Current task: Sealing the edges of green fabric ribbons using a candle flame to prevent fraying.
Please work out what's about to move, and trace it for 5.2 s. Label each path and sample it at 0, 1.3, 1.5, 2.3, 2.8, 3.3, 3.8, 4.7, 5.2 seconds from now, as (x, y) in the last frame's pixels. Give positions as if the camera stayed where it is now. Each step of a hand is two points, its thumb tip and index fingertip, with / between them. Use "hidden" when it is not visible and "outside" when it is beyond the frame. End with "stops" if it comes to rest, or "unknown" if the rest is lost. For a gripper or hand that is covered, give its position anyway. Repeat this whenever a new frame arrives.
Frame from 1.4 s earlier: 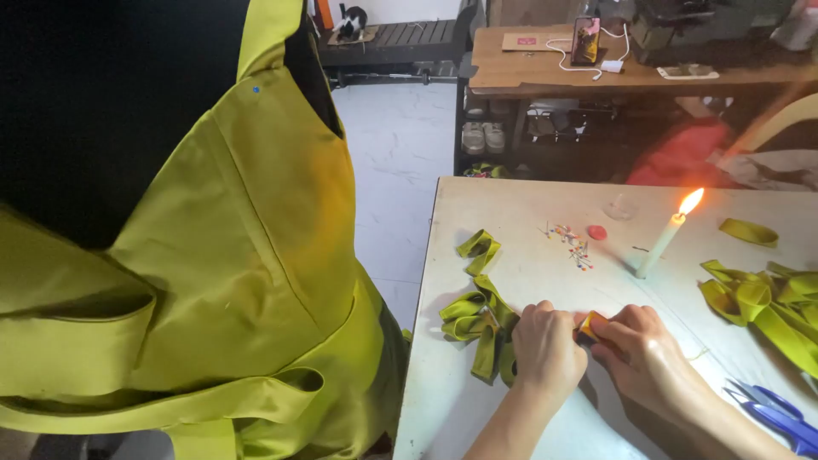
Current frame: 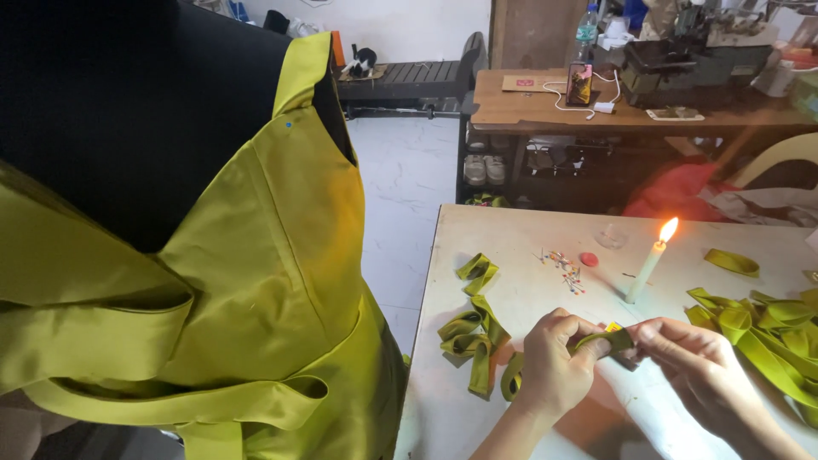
yellow matchbox: (619, 340) (620, 347) (631, 322) (618, 349) (625, 369) stops
green fabric ribbon loop: (603, 341) (592, 329) (588, 328) (590, 347) (599, 359) (602, 356) (666, 316) (711, 255) (702, 255)
left hand: (606, 341)/(601, 337) (595, 331)/(600, 318) (588, 324)/(595, 320) (594, 342)/(590, 332) (601, 361)/(594, 343) (599, 360)/(595, 344) (584, 322)/(593, 327) (583, 333)/(589, 328) (586, 334)/(589, 329)
right hand: (644, 332)/(627, 347) (613, 355)/(607, 335) (638, 336)/(637, 312) (621, 351)/(611, 341) (635, 356)/(623, 361) (648, 340)/(617, 346) (682, 318)/(688, 315) (717, 260)/(719, 258) (711, 260)/(708, 260)

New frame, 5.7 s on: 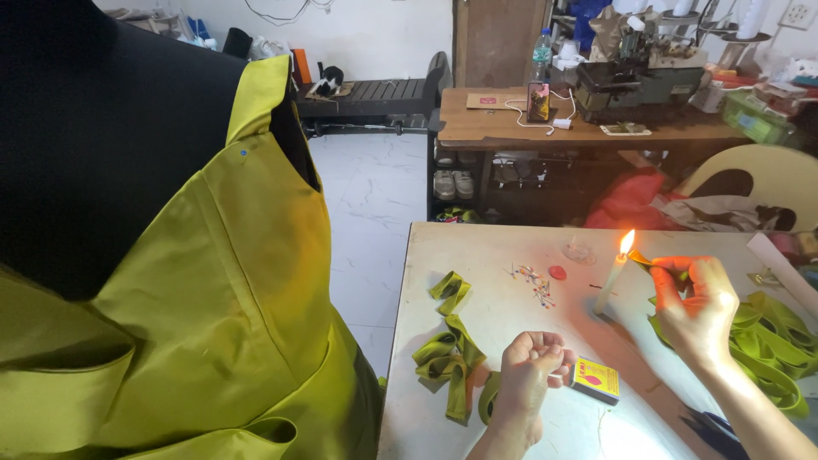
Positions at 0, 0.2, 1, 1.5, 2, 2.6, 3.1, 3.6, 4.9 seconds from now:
yellow matchbox: (594, 379) (594, 379) (594, 379) (594, 379) (594, 379) (594, 379) (591, 375) (600, 356) (608, 380)
green fabric ribbon loop: (654, 264) (654, 264) (648, 267) (644, 268) (653, 264) (582, 332) (557, 337) (568, 358) (575, 354)
left hand: (559, 349)/(560, 345) (558, 350)/(560, 344) (558, 350)/(559, 345) (559, 352)/(561, 345) (558, 354)/(562, 347) (586, 351)/(590, 336) (555, 342)/(562, 337) (576, 359)/(571, 362) (576, 355)/(576, 356)
right hand: (665, 271)/(661, 269) (665, 271)/(659, 269) (656, 273)/(653, 270) (653, 277)/(650, 274) (665, 271)/(660, 268) (599, 348)/(598, 339) (585, 390)/(570, 356) (616, 354)/(583, 332) (612, 355)/(593, 357)

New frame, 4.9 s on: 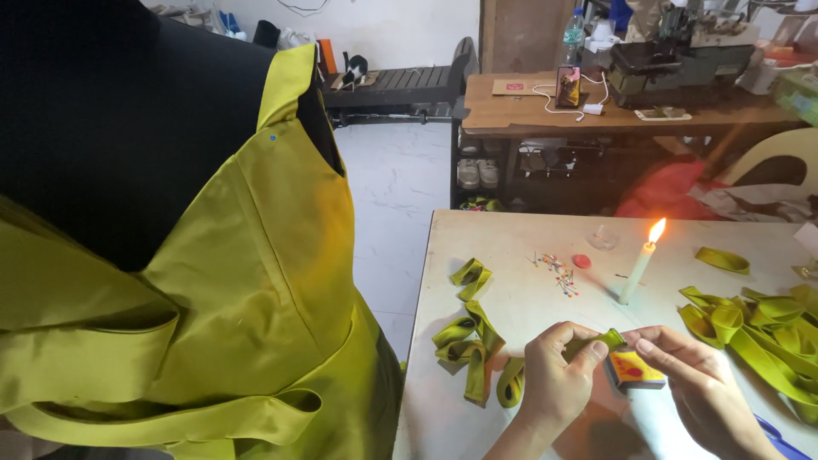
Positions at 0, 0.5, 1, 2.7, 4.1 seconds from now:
green fabric ribbon loop: (598, 342) (601, 344) (600, 345) (694, 319) hidden
green fabric ribbon loop: (511, 382) (511, 382) (511, 382) hidden (592, 353)
left hand: (600, 342)/(599, 344) (604, 344)/(602, 344) (605, 345)/(603, 345) (513, 369)/(523, 372) (587, 338)/(579, 330)
right hand: (638, 345)/(618, 346) (643, 361)/(627, 333) (637, 362)/(620, 335) (668, 342)/(669, 324) (610, 368)/(593, 353)

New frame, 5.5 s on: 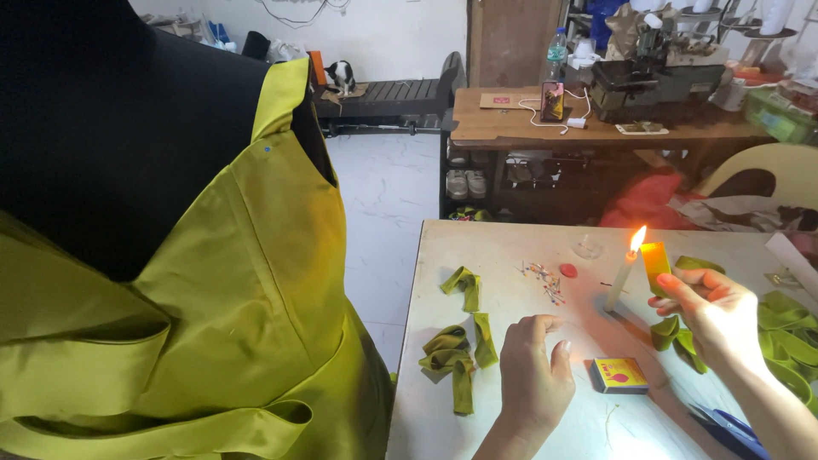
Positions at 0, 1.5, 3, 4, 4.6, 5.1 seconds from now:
green fabric ribbon loop: (657, 268) (675, 266) (648, 276) (663, 267) (643, 272) (665, 264)
left hand: (562, 344)/(559, 324) (569, 350)/(564, 330) (570, 352)/(569, 336) (571, 357)/(568, 340) (574, 358)/(571, 340) (574, 359)/(572, 345)
right hand: (661, 279)/(663, 280) (676, 274)/(686, 265) (660, 283)/(661, 296) (673, 273)/(673, 283) (654, 274)/(658, 295) (678, 272)/(683, 282)

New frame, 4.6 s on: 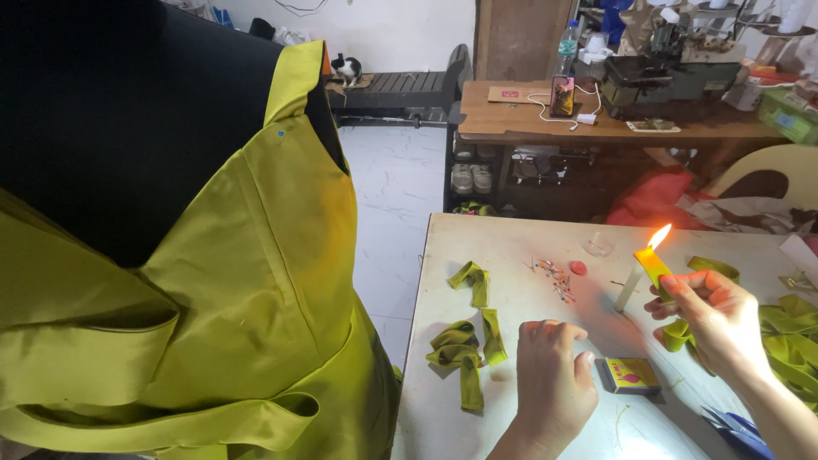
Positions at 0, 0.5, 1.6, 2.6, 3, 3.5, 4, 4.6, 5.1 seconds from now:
yellow matchbox: (630, 376) (630, 376) hidden (625, 354) (614, 351) (638, 341) (623, 358) (640, 344) (620, 355)
green fabric ribbon loop: (656, 271) (678, 263) (571, 323) (603, 359) (597, 360) (597, 351) stops
left hand: (584, 356)/(581, 338) (583, 357)/(582, 343) (579, 328)/(594, 334) (590, 357)/(589, 369) (588, 359)/(586, 370) (585, 351)/(586, 364) (587, 353)/(586, 364) (582, 348)/(587, 361) (588, 351)/(590, 362)
right hand: (666, 273)/(670, 294) (691, 272)/(696, 282) (586, 379)/(595, 365) (640, 358)/(624, 351) (622, 375)/(617, 345) (654, 351)/(638, 331) (632, 365)/(625, 350) (659, 343)/(642, 332) (629, 364)/(617, 341)

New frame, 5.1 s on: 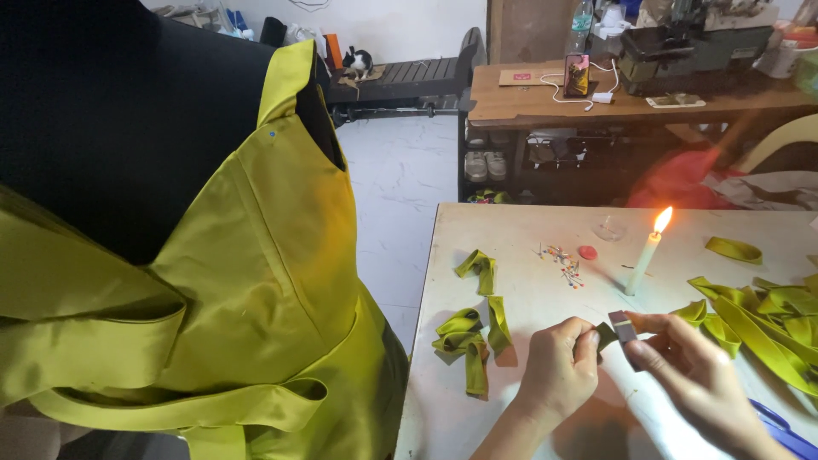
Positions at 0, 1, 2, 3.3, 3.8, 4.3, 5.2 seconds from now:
yellow matchbox: (626, 339) (634, 372) stops
green fabric ribbon loop: (605, 336) (614, 332) (629, 343) hidden hidden hidden hidden
green fabric ribbon loop: (497, 325) (497, 325) (497, 325) hidden (596, 321) (635, 332) (699, 245)
left hand: (593, 335)/(594, 346) (599, 330)/(604, 337) (618, 345)/(620, 340) (516, 319)/(503, 313) (572, 325)/(568, 319) (627, 344)/(609, 339) (578, 320)/(573, 315)
right hand: (635, 348)/(624, 325) (639, 346)/(641, 335) (643, 350)/(644, 352) unknown

